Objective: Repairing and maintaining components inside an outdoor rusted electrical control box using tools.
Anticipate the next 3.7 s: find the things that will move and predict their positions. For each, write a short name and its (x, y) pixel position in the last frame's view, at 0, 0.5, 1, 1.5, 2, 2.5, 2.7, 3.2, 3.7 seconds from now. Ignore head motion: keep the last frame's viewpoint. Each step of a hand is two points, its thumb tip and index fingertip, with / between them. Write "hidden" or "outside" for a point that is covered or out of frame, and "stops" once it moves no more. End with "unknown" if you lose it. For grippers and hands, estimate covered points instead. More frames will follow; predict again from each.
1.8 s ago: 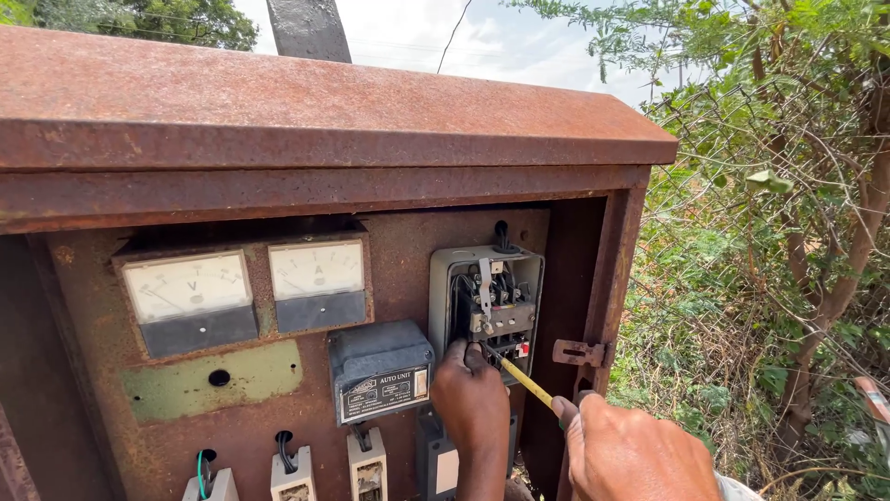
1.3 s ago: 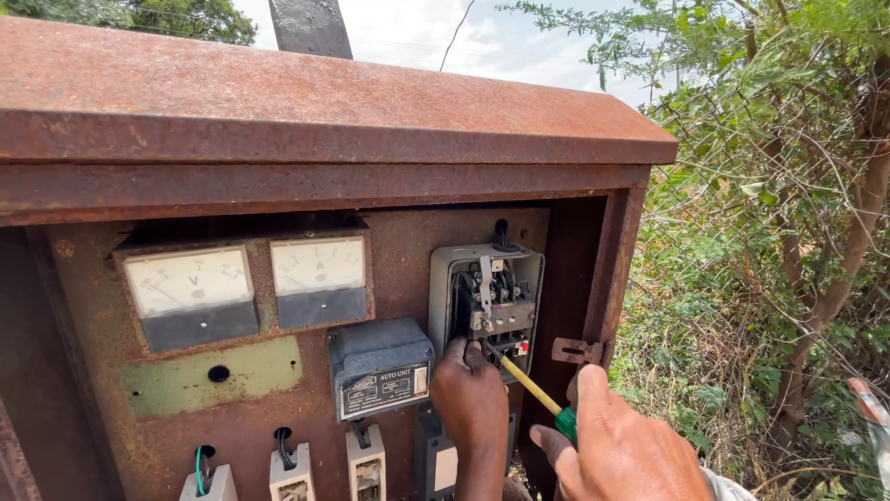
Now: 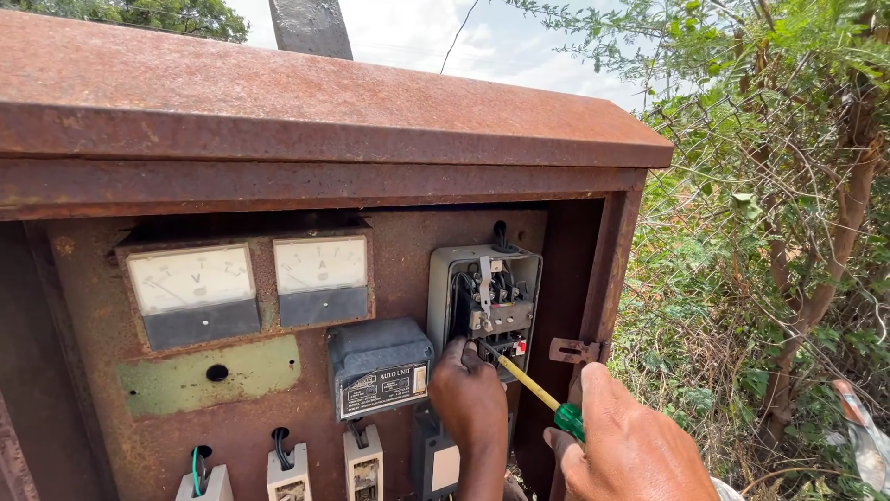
yellow screwdriver with green handle: (545, 397) (543, 392) (550, 391) (543, 397) (542, 382) (530, 382) (540, 388) stops
left hand: (468, 350)/(465, 339) (462, 353)/(465, 341) (466, 350)/(467, 339) (481, 364)/(481, 354) (504, 347)/(515, 343) (491, 346)/(502, 345) (497, 348)/(510, 349) stops
right hand: (568, 437)/(597, 406) (560, 419)/(588, 393) (570, 429)/(597, 418) (552, 425)/(584, 429) (551, 412)/(591, 424) (556, 418)/(560, 386) (565, 409)/(581, 401) (549, 414)/(589, 426) (566, 427)/(592, 433)

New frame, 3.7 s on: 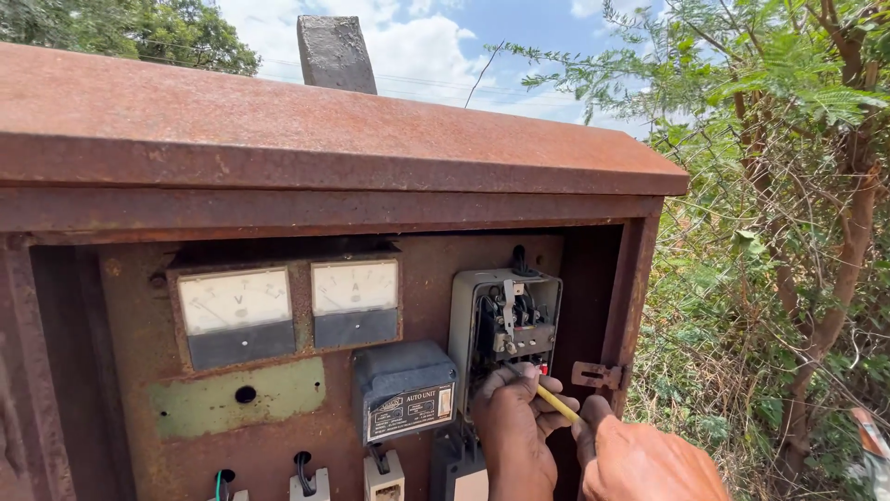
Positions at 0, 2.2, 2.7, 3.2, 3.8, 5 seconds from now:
yellow screwdriver with green handle: (567, 412) hidden hidden (549, 378) (651, 358) outside
left hand: (528, 369)/(536, 369) (529, 363)/(492, 266) (532, 375)/(488, 270) (520, 368)/(491, 272) (515, 385)/(508, 286) outside

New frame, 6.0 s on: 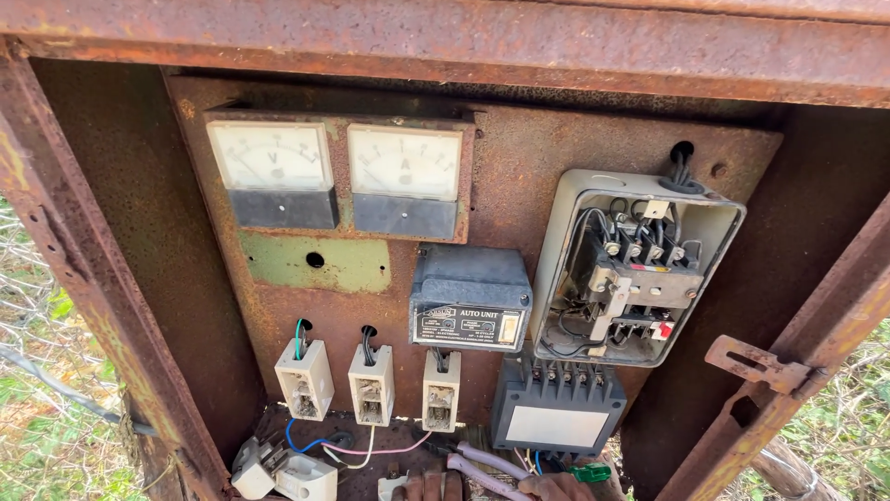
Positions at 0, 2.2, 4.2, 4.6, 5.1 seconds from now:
white ceramic fuse carrier: (395, 488) (467, 466) (486, 460) (455, 457) (421, 450)
left hand: (458, 479)/(448, 472) (458, 472)/(420, 417) (468, 456)/(471, 435) (462, 493)/(453, 454) (435, 465)/(452, 462)
right hand: (523, 490)/(528, 478) (502, 482)/(507, 450) (485, 468)/(500, 436) (449, 465)/(475, 463) (415, 458)/(446, 461)

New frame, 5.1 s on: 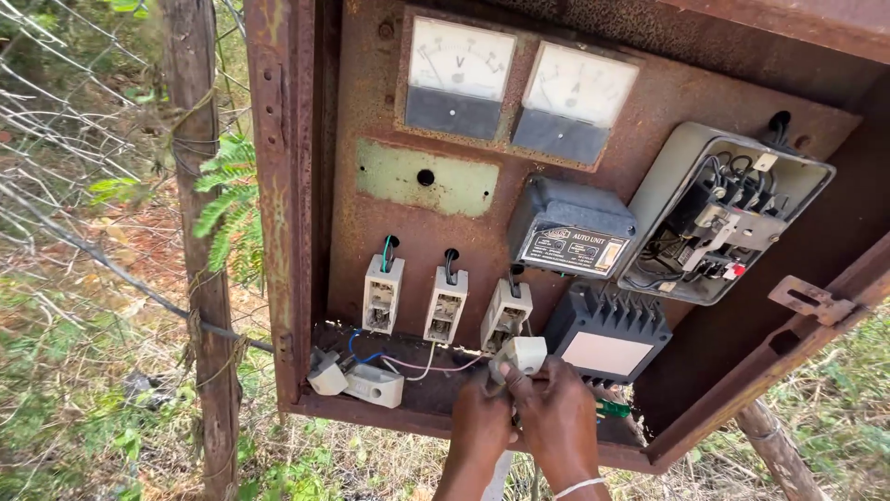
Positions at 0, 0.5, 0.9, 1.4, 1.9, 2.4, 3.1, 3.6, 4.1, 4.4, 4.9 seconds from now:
white ceramic fuse carrier: (517, 359) (505, 347) (505, 338) stops
white ceramic fuse carrier: (374, 385) (374, 385) (374, 385) (374, 385) (374, 385) (368, 385) (401, 382) (435, 362) (431, 374) (437, 375) (434, 350)
left hand: (509, 381)/(518, 382) (497, 369)/(510, 387) (502, 362)/(502, 377) (499, 347)/(494, 363) (495, 358)/(479, 362) (383, 412)/(378, 367) (382, 404)/(382, 368) (417, 384)/(404, 356) (434, 393)/(418, 360) (439, 399)/(429, 371) (439, 369)/(428, 346)
right hand: (508, 367)/(528, 374) (490, 354)/(515, 379) (491, 348)/(520, 368) (494, 344)/(527, 362) (493, 341)/(524, 358) (471, 383)/(499, 386) (422, 413)/(438, 386) (444, 419)/(450, 389) (450, 407)/(463, 381) (450, 407)/(458, 377) (453, 387)/(453, 358)

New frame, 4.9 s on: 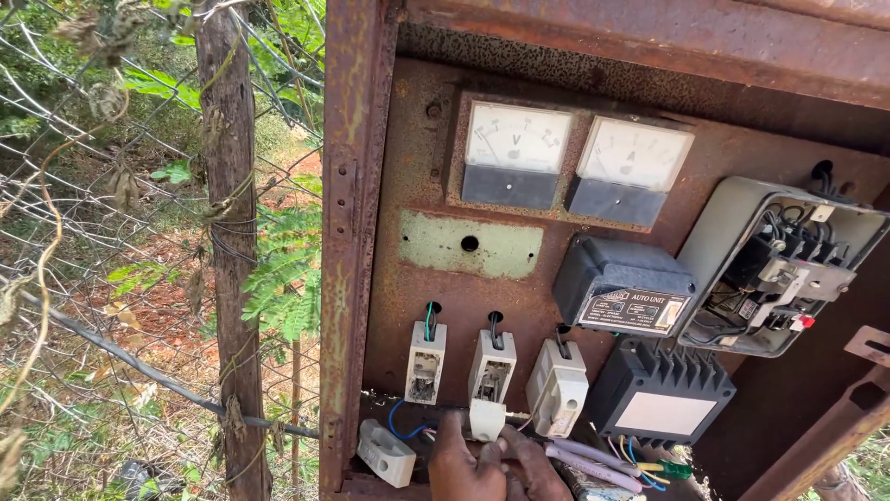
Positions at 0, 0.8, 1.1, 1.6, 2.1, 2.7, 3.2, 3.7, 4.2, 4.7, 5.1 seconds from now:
white ceramic fuse carrier: (485, 422) (499, 393) (502, 385) (499, 388) (490, 386) stops
white ceramic fuse carrier: (385, 454) (385, 454) (385, 454) (385, 454) (385, 454) (368, 447) (391, 432) (406, 406) (418, 397) (419, 385) (417, 372)
left hand: (495, 444)/(480, 418) (491, 405)/(492, 391) (493, 395)/(490, 392) (495, 403)/(487, 394) (424, 445)/(423, 435) (382, 459)/(376, 466) (416, 446)/(404, 427) (417, 430)/(406, 406) (426, 424)/(408, 414) (427, 386)/(412, 408) (421, 368)/(411, 386)
right hand: (507, 461)/(502, 427) (499, 402)/(507, 412) (503, 382)/(509, 399) (505, 384)/(509, 418) unknown

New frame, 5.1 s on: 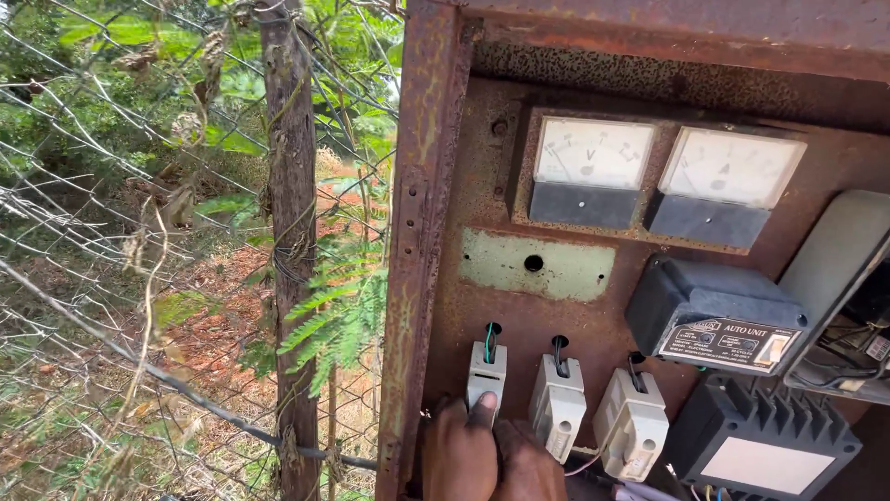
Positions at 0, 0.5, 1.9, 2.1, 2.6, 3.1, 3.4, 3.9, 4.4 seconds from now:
white ceramic fuse carrier: (484, 397) (489, 391) (519, 393) stops
left hand: (488, 392)/(475, 410) (488, 389)/(470, 400) (799, 401)/(796, 313) (790, 382)/(792, 298) (805, 374)/(787, 293) (806, 373)/(779, 288) (791, 362)/(771, 290) stops
right hand: (487, 444)/(489, 412) (489, 443)/(491, 409) (818, 457)/(826, 401) (838, 449)/(842, 421) (873, 416)/(850, 429) (862, 361)/(830, 400) (867, 361)/(843, 406) (883, 353)/(856, 403) (874, 358)/(847, 403)

